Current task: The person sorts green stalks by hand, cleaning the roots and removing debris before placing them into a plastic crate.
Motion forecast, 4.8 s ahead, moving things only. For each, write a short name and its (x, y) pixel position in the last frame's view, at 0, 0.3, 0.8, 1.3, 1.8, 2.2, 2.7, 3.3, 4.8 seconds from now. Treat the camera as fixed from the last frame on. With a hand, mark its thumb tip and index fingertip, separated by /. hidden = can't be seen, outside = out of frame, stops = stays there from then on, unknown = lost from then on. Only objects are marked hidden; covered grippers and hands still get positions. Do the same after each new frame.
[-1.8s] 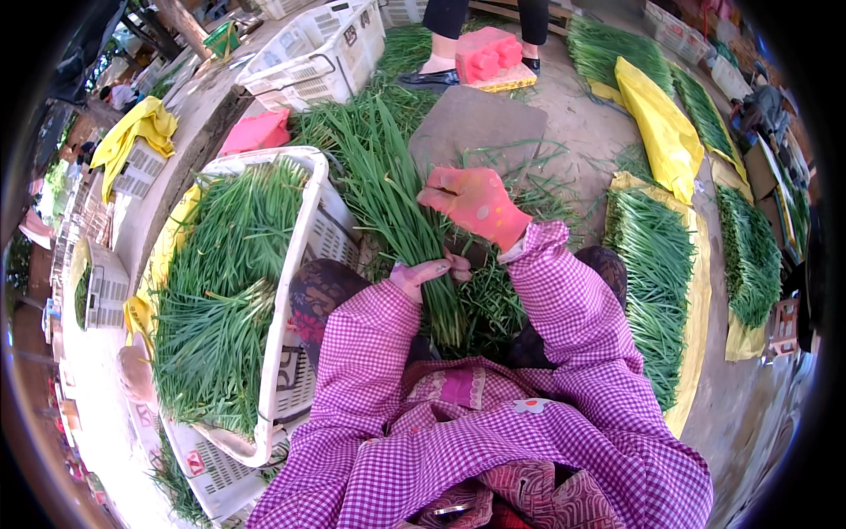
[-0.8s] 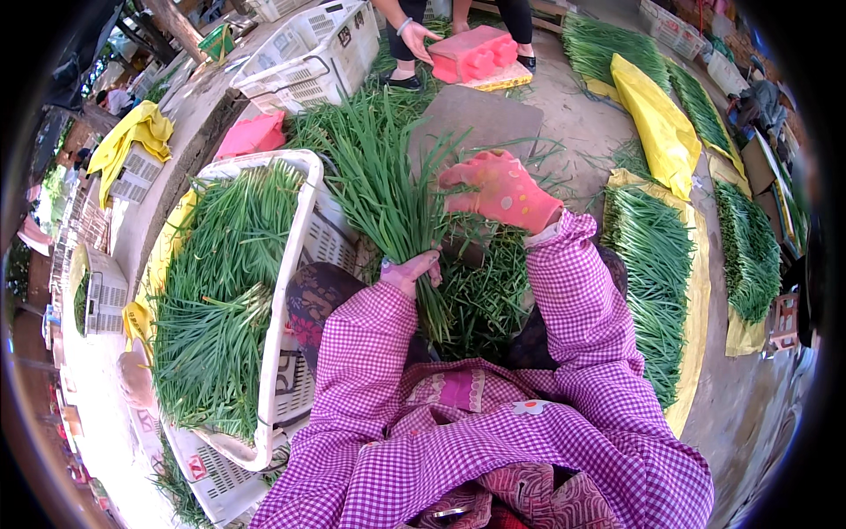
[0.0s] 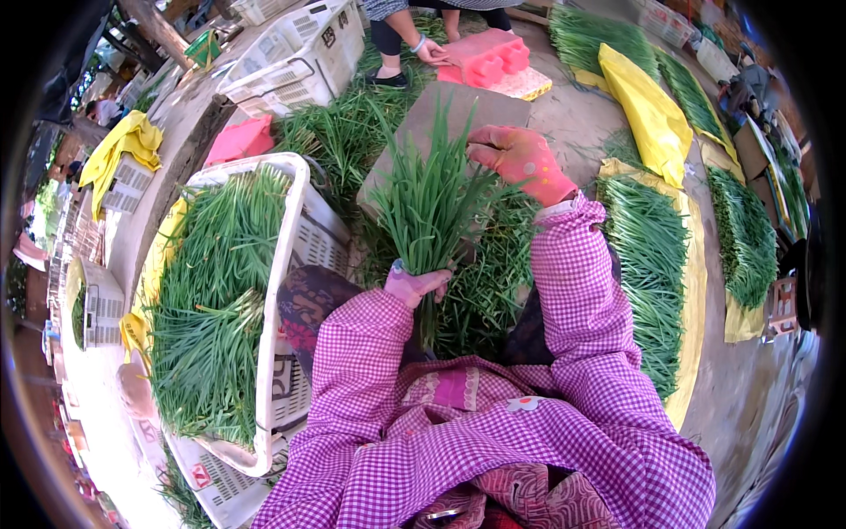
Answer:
bunch of green stalks: (424, 227) (420, 228) (430, 212) (439, 180) (354, 176) (350, 175) (351, 176) (341, 166) (335, 166)
left hand: (447, 274)/(448, 266) (443, 268)/(444, 260) (438, 251)/(431, 245) (392, 195)/(393, 162) (302, 186)/(309, 148) (302, 190)/(306, 152) (303, 197)/(308, 154) (293, 192)/(298, 155) (290, 189)/(293, 153)
right hand: (473, 153)/(473, 141) (498, 115)/(493, 116) (521, 103)/(521, 85) (593, 89)/(584, 89) (493, 133)/(482, 126) (477, 119)/(469, 123) (452, 152)/(452, 142) (477, 138)/(472, 144) (513, 101)/(501, 101)

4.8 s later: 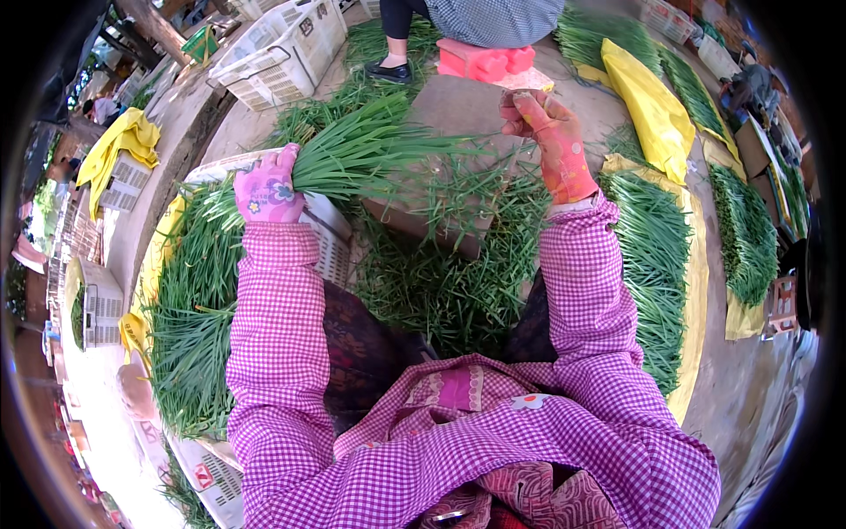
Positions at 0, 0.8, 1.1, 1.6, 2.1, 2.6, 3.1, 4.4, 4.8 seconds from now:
bunch of green stalks: (337, 161) (333, 165) (327, 160) (331, 163) (338, 164) (349, 180) (369, 196) (362, 190) (365, 188)
left hand: (291, 186)/(293, 149) (294, 177)/(290, 144) (289, 173)/(282, 143) (285, 185)/(285, 146) (303, 171)/(300, 146) (309, 172)/(308, 146) (323, 182)/(339, 153) (319, 188)/(328, 156) (324, 186)/(329, 156)
right hand: (521, 96)/(509, 96) (517, 98)/(510, 96) (462, 157)/(452, 144) (503, 112)/(488, 123) (493, 113)/(483, 114) (474, 123)/(466, 121) (424, 155)/(425, 147) (442, 155)/(450, 151) (467, 133)/(468, 123)

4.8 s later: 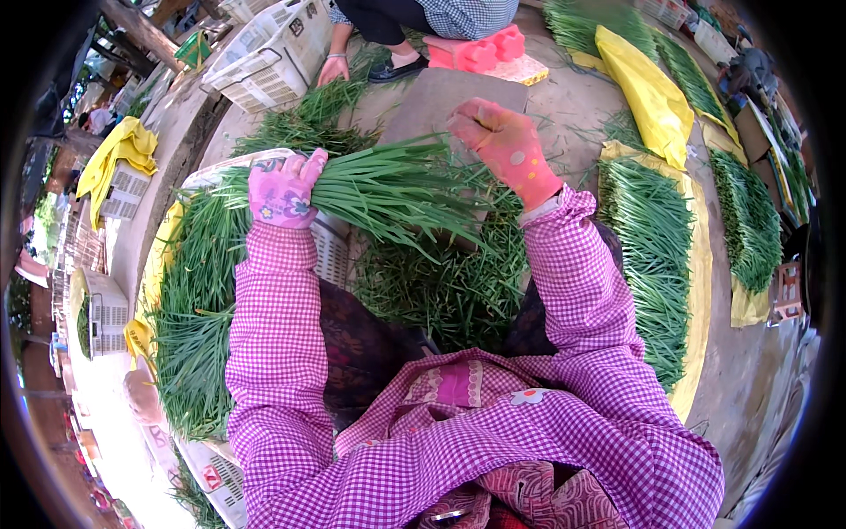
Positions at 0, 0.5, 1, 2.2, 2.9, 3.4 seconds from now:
bunch of green stalks: (357, 185) (357, 186) (366, 194) (349, 174) stops
left hand: (316, 185)/(319, 155) (318, 186)/(323, 155) (325, 193)/(335, 155) (302, 195)/(311, 153) (296, 190)/(303, 154) (300, 187)/(307, 151)
right hand: (455, 125)/(457, 115) (447, 120)/(445, 116) (412, 152)/(415, 147) (466, 109)/(458, 111) (484, 97)/(475, 102) (460, 118)/(455, 120)

